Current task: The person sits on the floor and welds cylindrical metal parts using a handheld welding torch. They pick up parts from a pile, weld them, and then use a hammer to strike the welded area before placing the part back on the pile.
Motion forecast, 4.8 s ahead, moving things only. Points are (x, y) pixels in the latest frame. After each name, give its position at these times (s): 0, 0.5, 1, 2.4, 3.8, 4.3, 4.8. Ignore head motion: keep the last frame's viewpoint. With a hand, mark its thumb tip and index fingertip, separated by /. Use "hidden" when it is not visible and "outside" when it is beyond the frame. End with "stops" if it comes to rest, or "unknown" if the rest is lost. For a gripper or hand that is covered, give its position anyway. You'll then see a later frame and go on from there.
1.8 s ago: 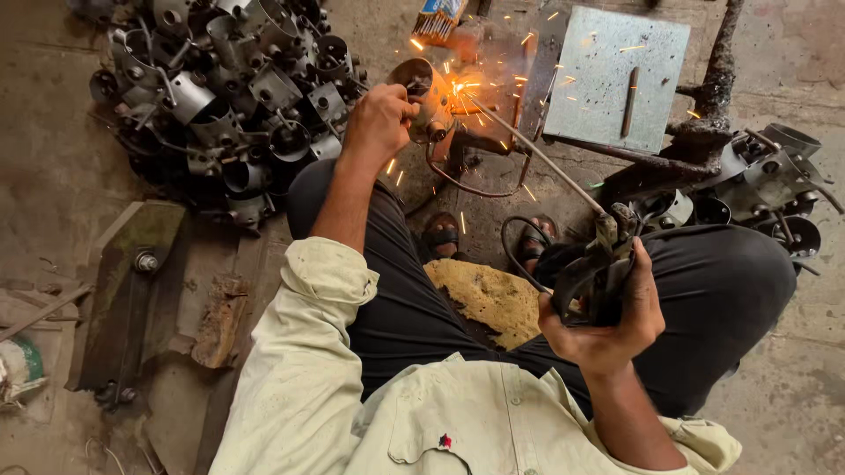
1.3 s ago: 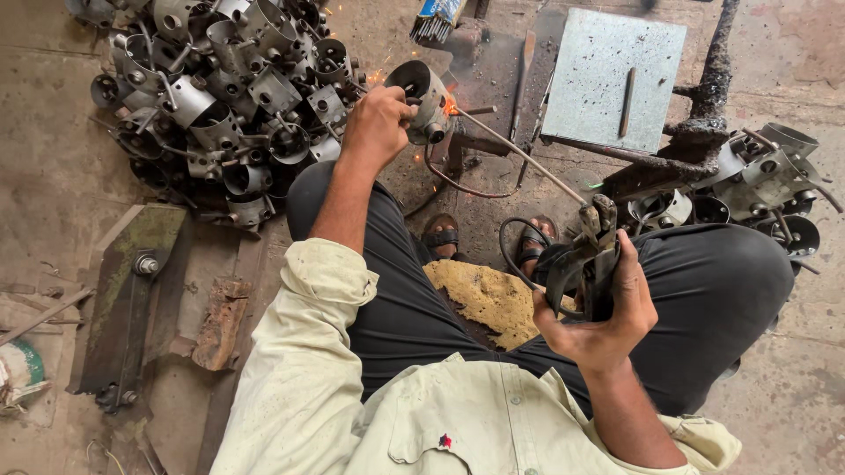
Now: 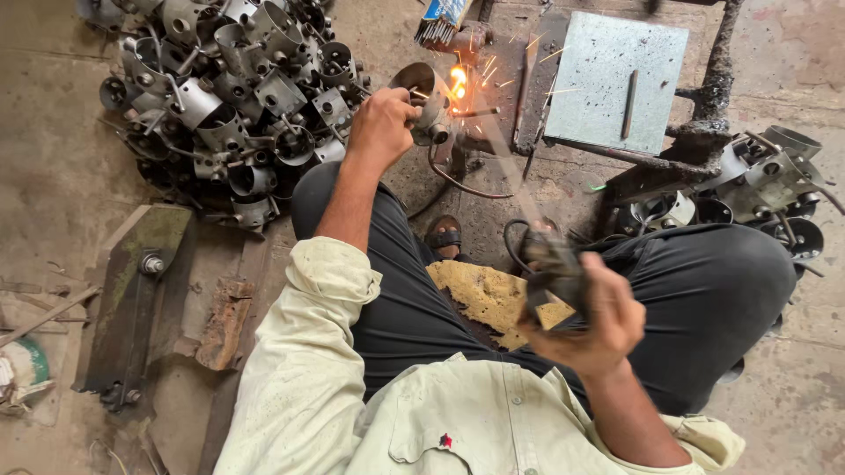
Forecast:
welding electrode holder with rod: (554, 270) (576, 263) (598, 263) (584, 258) (592, 255) (586, 256) (585, 255)
right hand: (530, 302)/(590, 254) (535, 292)/(607, 234) (550, 290)/(628, 235) (542, 288)/(614, 232) (550, 284)/(623, 228) (547, 284)/(616, 225) (542, 283)/(614, 225)

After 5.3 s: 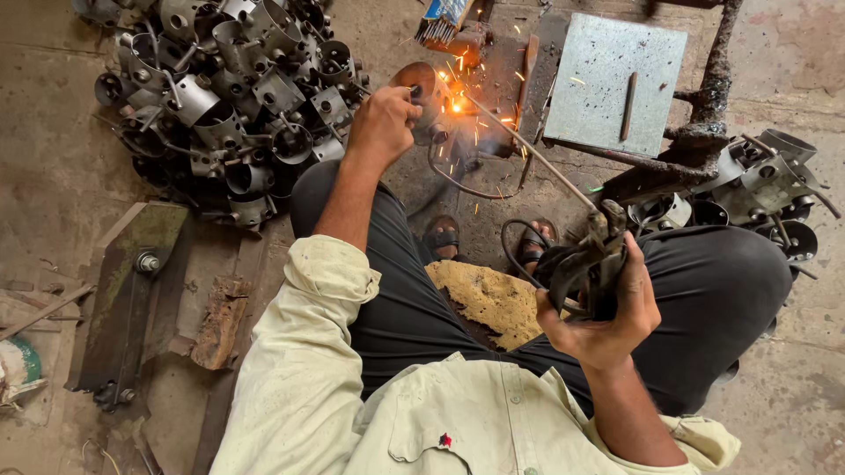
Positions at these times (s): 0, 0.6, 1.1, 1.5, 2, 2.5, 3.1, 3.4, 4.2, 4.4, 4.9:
welding electrode holder with rod: (597, 257) (577, 260) (576, 255) (577, 256) (585, 280) (562, 274) (559, 274) (558, 273) (560, 269) (569, 274) (563, 270)
left hand: (408, 118)/(416, 117) (404, 115)/(418, 112) (403, 115)/(419, 112) (406, 121)/(409, 106) (411, 115)/(420, 107) (408, 114)/(420, 103) (403, 112)/(403, 74) stops
right hand: (549, 283)/(630, 230) (542, 287)/(609, 230) (540, 284)/(607, 226) (534, 285)/(608, 227) (546, 301)/(631, 260) (534, 298)/(592, 255) (530, 295)/(586, 249) (530, 294)/(587, 249) (526, 296)/(590, 249) (541, 294)/(602, 255) (538, 296)/(591, 247)

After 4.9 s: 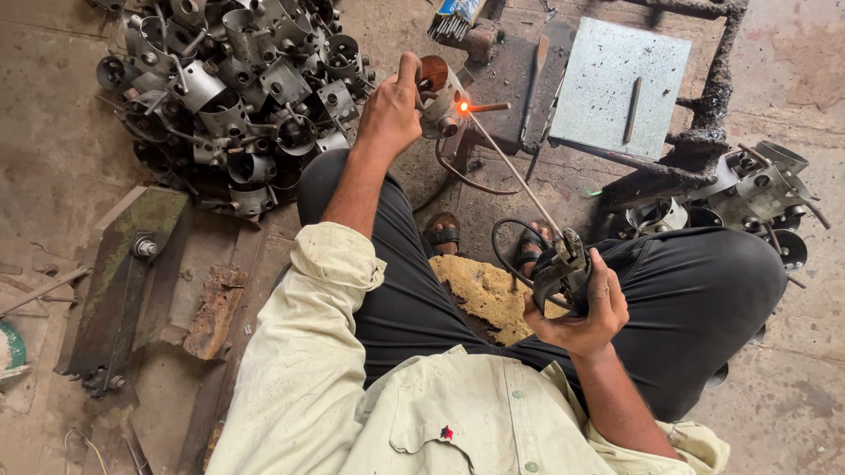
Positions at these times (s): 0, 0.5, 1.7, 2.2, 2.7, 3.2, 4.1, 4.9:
welding electrode holder with rod: (565, 268) (564, 268) (531, 280) (620, 279) (564, 271) (562, 269) (589, 270) (774, 284)
perforated metal cylinder with rod: (440, 96) (438, 97) (436, 92) (442, 91) (439, 91) (439, 94) (438, 89) outside
left hand: (413, 107)/(411, 72) (409, 108)/(412, 69) (415, 108)/(426, 89) (417, 104)/(418, 70) (410, 102)/(413, 69) (412, 106)/(411, 64) (424, 106)/(427, 80) (215, 46)/(176, 12)
right hand: (540, 293)/(594, 246) (540, 291)/(593, 246) (521, 294)/(563, 268) (580, 285)/(657, 289) (539, 287)/(594, 261) (532, 288)/(593, 257) (551, 284)/(621, 267) (821, 300)/(798, 258)

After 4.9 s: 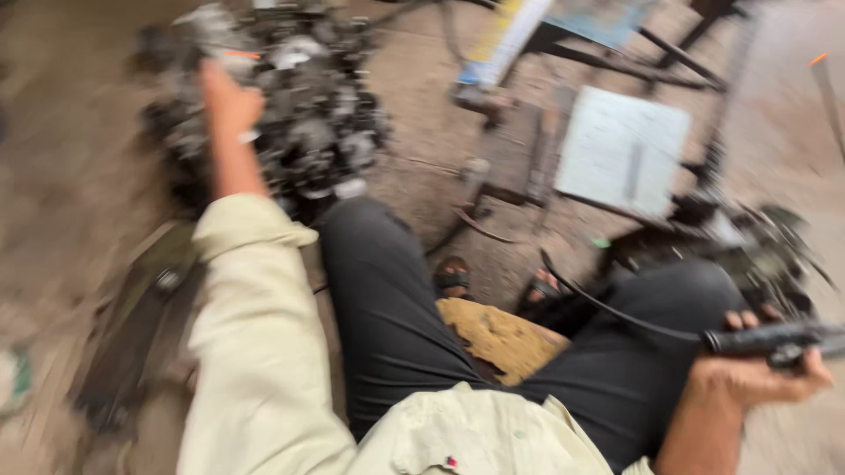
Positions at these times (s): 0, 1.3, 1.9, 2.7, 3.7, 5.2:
welding electrode holder with rod: (772, 340) (648, 411) (639, 412) hidden hidden hidden
perforated metal cylinder with rod: hidden (691, 373) (687, 373) (835, 278) (496, 159) (488, 141)
flat steel chisel: (539, 148) (539, 148) (539, 148) (539, 148) (539, 148) (599, 181)
left hand: (261, 89)/(233, 60) (445, 175)/(448, 146) (466, 171)/(470, 135) (517, 167)/(526, 127) (441, 148)/(470, 130) (455, 147)/(462, 144)
right hand: (819, 358)/(795, 316) (688, 401)/(676, 399) (672, 372)/(714, 382) (787, 309)/outside (579, 177)/(560, 155) (599, 172)/(617, 165)

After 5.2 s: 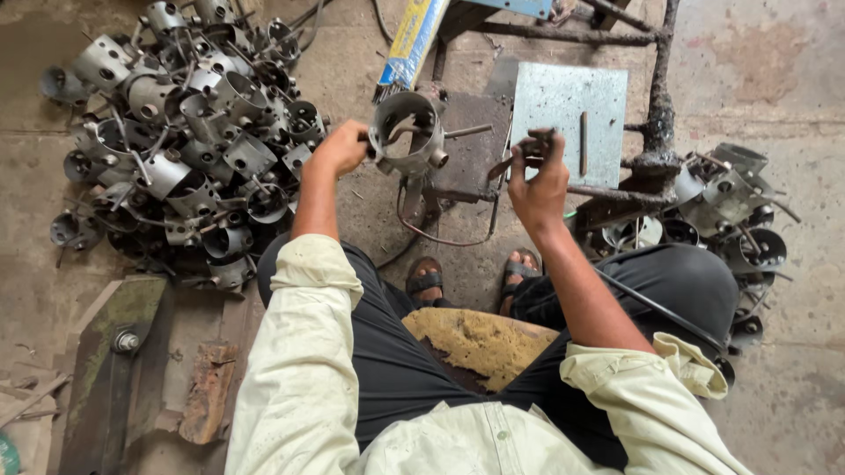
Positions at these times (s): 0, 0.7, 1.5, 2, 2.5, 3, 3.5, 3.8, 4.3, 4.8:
perforated metal cylinder with rod: (407, 132) (411, 135) (410, 136) (402, 138) (398, 145) (448, 177) (401, 151) (398, 149) stops
flat steel chisel: (522, 154) (514, 140) (507, 133) (499, 130) (480, 140) (537, 152) (527, 153) (478, 151) (465, 146) (439, 167)
left hand: (373, 146)/(381, 141) (371, 142)/(382, 127) (399, 176)/(386, 88) (394, 179)/(383, 94) (392, 176)/(376, 93) (422, 164)/(459, 125) (403, 146)/(367, 115) (410, 178)/(360, 113) stops
right hand: (517, 145)/(533, 135) (517, 139)/(523, 131) (503, 130)/(512, 124) (492, 128)/(499, 123) (468, 133)/(473, 135) (534, 145)/(537, 147) (527, 148)/(551, 140) (473, 153)/(481, 144) (454, 144)/(464, 140) (438, 154)/(444, 156)

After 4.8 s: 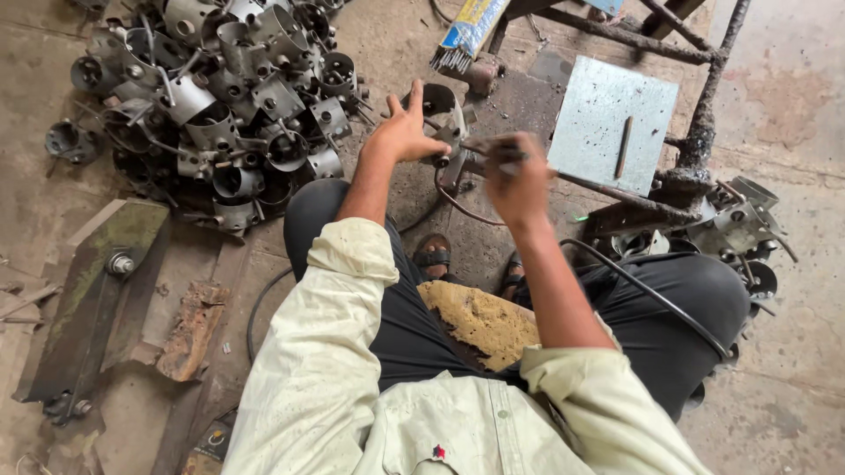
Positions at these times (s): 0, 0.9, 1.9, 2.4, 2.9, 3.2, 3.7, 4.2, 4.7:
perforated metal cylinder with rod: (440, 121) (436, 126) (437, 135) (437, 127) (437, 129) (441, 128) (447, 120) (434, 128) (418, 126)
flat steel chisel: (494, 150) (514, 144) (512, 154) (529, 153) (570, 136) (525, 132) stops
left hand: (444, 156)/(409, 78) (441, 152)/(410, 74) (437, 159)/(411, 81) (433, 162)/(406, 85) (435, 166)/(406, 85) (435, 165)/(422, 77) (434, 161)/(423, 74) (431, 133)/(426, 78) (433, 161)/(438, 90)
right hand: (498, 137)/(503, 140) (518, 134)/(515, 138) (508, 149)/(505, 143) (543, 150)/(541, 145) (569, 144)/(559, 120) (557, 171)/(537, 138) (714, 360)/(678, 368) (728, 361)/(708, 338) (825, 318)/(812, 302)

